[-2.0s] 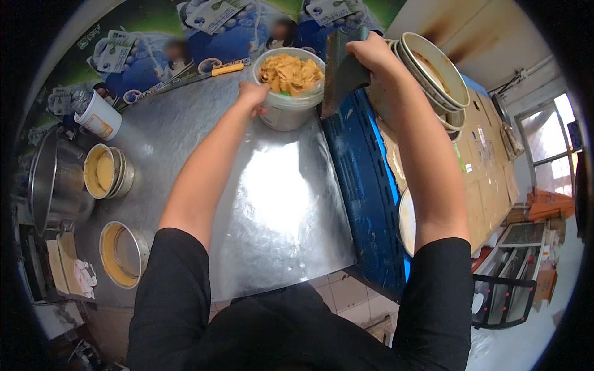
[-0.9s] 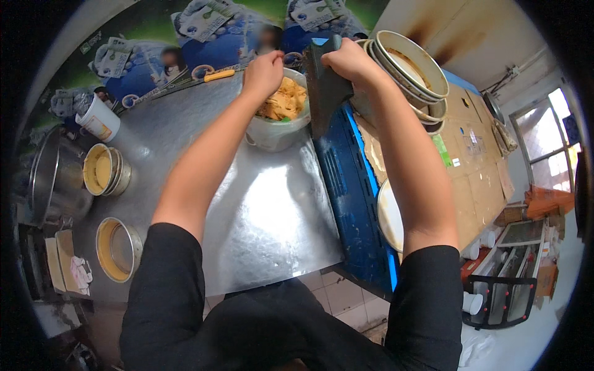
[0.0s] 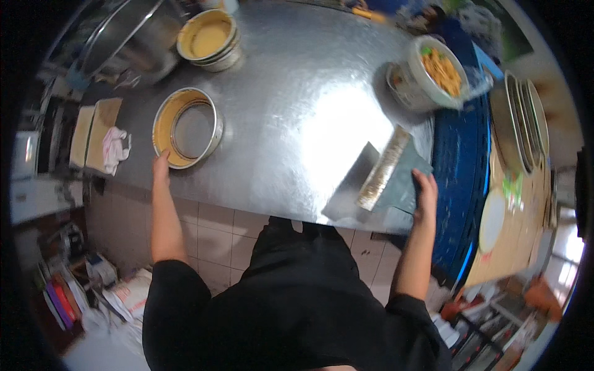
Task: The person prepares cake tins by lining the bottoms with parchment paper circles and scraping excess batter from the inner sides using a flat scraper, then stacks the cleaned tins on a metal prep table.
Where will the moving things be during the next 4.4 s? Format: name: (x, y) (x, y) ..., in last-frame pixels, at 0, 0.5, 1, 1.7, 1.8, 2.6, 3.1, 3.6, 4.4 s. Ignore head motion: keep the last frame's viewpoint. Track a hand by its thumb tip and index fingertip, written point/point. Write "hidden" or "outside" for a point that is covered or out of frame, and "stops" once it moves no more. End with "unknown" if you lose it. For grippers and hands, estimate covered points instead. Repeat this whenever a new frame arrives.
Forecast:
dark green flat scraper: (394, 173) (369, 171) (368, 166) (363, 170) (367, 170) (352, 166) (373, 172) (372, 168) (357, 165)
large cake tin ring: (187, 128) (357, 115) (384, 115) (374, 111) (387, 112) (368, 105) (385, 109) (384, 107) (376, 105)
clump of golden cake scraps: hidden hidden hidden (350, 135) (348, 135) (338, 132) (357, 143) (356, 138) (349, 132)
left hand: (167, 148)/(165, 147) (330, 104)/(345, 77) (366, 109)/(391, 91) (344, 122)/(352, 89) (370, 111)/(375, 77) (338, 110)/(332, 84) (359, 112)/(366, 78) (366, 110)/(359, 70) (350, 109)/(342, 80)
right hand: (418, 171)/(421, 169) (381, 157)/(399, 141) (369, 116)/(381, 106) (354, 122)/(359, 109) (363, 122)/(371, 111) (346, 115)/(355, 109) (364, 118)/(372, 103) (365, 118)/(375, 116) (357, 119)/(364, 115)

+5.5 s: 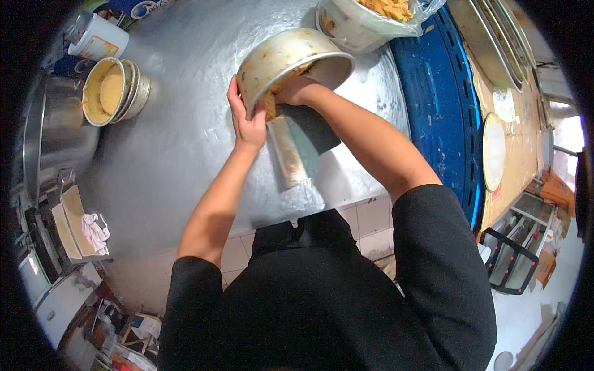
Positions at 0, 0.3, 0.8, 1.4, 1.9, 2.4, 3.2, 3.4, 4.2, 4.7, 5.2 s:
dark green flat scraper: (303, 139) (300, 145) (309, 135) (352, 150) (371, 172) (371, 172) (371, 172) (371, 172) (371, 172) (358, 153) (304, 80)
large cake tin ring: (294, 69) (290, 76) (282, 96) (214, 146) (231, 148) (219, 105) (351, 125) (408, 118) (516, 33) (513, 27) (513, 27)
large round tin base: (494, 151) (494, 151) (494, 151) (494, 151) (494, 151) (494, 151) (342, 120) (357, 98) hidden hidden hidden
clump of golden cake scraps: (272, 100) (271, 94) (284, 77) (284, 77) (284, 77) (284, 77) (284, 77) (284, 77) (284, 77) (284, 77) (274, 84)
left hand: (268, 94)/(239, 69) (259, 108)/(226, 80) (246, 101)/(243, 113) (216, 173)/(187, 160) (221, 185)/(215, 183) (179, 145)/(186, 143) (278, 133)/(300, 124) (312, 124)/(335, 115) (326, 162)/(321, 140) (338, 180)/(340, 157) (215, 150)/(205, 137)
right hand: (275, 100)/(284, 91) (270, 103)/(284, 96) (292, 96)/(313, 87) (372, 121)/(383, 120) (294, 119)/(296, 92) (480, 156)/(472, 141) (426, 180)/(462, 147) (433, 184)/(449, 163) (513, 36)/(520, 47) (364, 162)/(370, 159) (304, 66)/(309, 57)

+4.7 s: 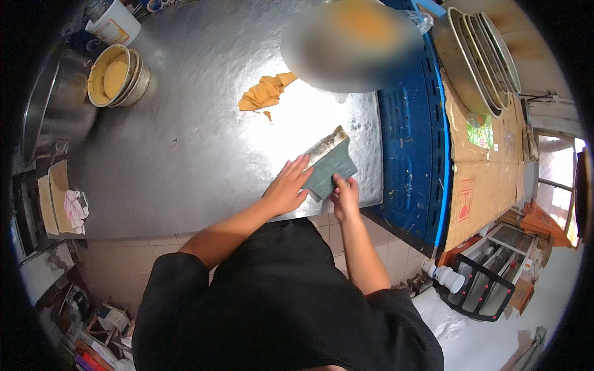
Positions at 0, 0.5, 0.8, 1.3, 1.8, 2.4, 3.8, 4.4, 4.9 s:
dark green flat scraper: (328, 165) (285, 91) (266, 136) (229, 115) (417, 40) (333, 138) (178, 183) (188, 178) (260, 158)
small cake tin ring: (110, 75) (110, 75) (110, 75) (110, 75) (110, 75) (118, 75) (173, 163) (162, 149) (139, 157)
small round tin base: (115, 78) (115, 78) (115, 78) (115, 78) (115, 78) (121, 76) (172, 161) (205, 120) (266, 134)
clump of golden cake scraps: (265, 92) (260, 93) (229, 124) (227, 107) (380, 33) hidden hidden hidden hidden
left hand: (307, 189)/(311, 168) (198, 147)/(190, 133) (208, 126)/(202, 108) (238, 105)/(243, 90) outside (106, 89)/(94, 97) (153, 185)/(164, 166) (149, 175)/(162, 159) (212, 171)/(218, 159)
right hand: (335, 176)/(343, 174) (289, 80)/(296, 72) (284, 119)/(285, 112) (236, 115)/(241, 103) (426, 32)/(424, 35) (367, 135)/(369, 125) (215, 159)/(206, 111) (214, 130)/(226, 125) (272, 143)/(285, 139)

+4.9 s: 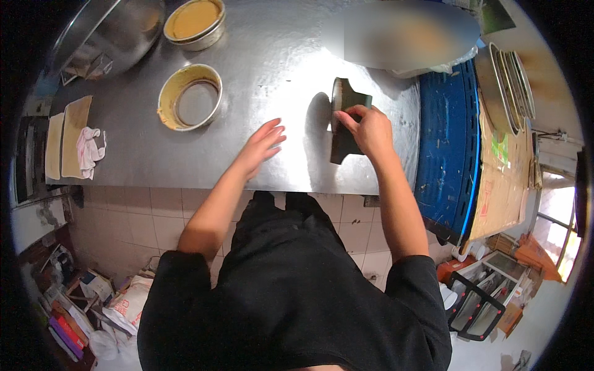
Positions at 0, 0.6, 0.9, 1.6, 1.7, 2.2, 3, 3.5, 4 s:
dark green flat scraper: (347, 119) (347, 122) (325, 127) (378, 87) (390, 103) (401, 136) (326, 132) (361, 82) (390, 112)
small round tin base: (334, 108) (326, 107) (327, 106) (334, 113) (336, 117) (317, 107) (330, 118) (321, 117) (312, 98)
left hand: (276, 128)/(278, 122) (318, 123)/(320, 120) (307, 126)/(316, 122) (304, 110)/(313, 116) (308, 95)/(313, 106) (305, 113)/(296, 107) (317, 140)/(319, 133) (315, 130)/(314, 124) (302, 104)/(305, 99)
right hand: (345, 113)/(353, 114) (367, 146)/(359, 123) (332, 142)/(327, 128) (387, 102)/(387, 95) (393, 118)/(395, 116) (401, 154)/(401, 149) (338, 150)/(331, 137) (373, 95)/(370, 90) (392, 136)/(391, 121)

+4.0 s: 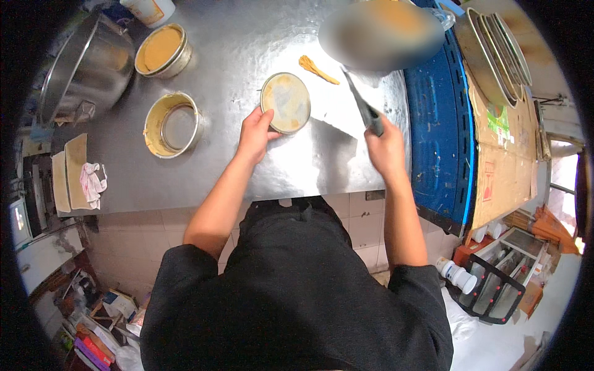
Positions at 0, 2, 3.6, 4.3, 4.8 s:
dark green flat scraper: (364, 104) (288, 114) (291, 115) (391, 137) (380, 137)
small round tin base: (285, 103) (298, 82) (297, 87) (417, 118) (485, 165)
left hand: (274, 112)/(278, 106) (275, 124)/(278, 112) (283, 126)/(280, 109) (361, 109)/(371, 93) (481, 163)/(465, 148)
right hand: (370, 130)/(367, 113) (318, 145)/(297, 107) (312, 151)/(297, 112) (385, 125)/(383, 118) (381, 154)/(384, 147)

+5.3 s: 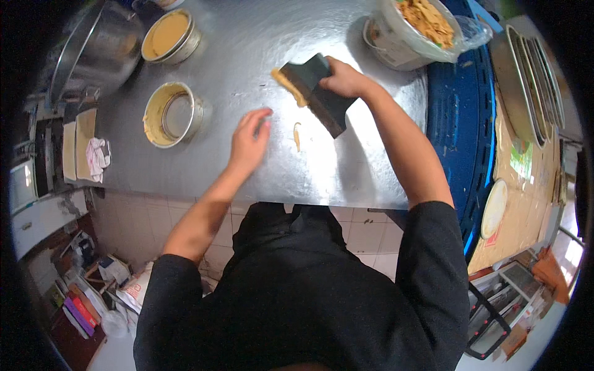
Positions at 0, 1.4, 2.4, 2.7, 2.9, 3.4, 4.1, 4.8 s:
dark green flat scraper: (317, 91) (461, 41) (335, 124) (342, 121) (340, 131) (350, 132) (321, 136) (303, 139)
small cake tin ring: (173, 114) (173, 114) (303, 77) (331, 71) (339, 70) (340, 68) (308, 69) (298, 72)
left hand: (270, 124)/(272, 112) (450, 15)/outside (292, 78)/(299, 48) (315, 76)/(336, 51) (320, 74)/(342, 50) (329, 71)/(348, 50) (296, 88)/(295, 57) (279, 88)/(263, 59)
right hand: (323, 84)/(325, 68) (485, 26)/(482, 31) (341, 109)/(360, 88) (346, 91)/(352, 86) (340, 92)/(344, 82) (325, 66)/(337, 48) (306, 79)/(311, 60) (280, 82)/(287, 62)

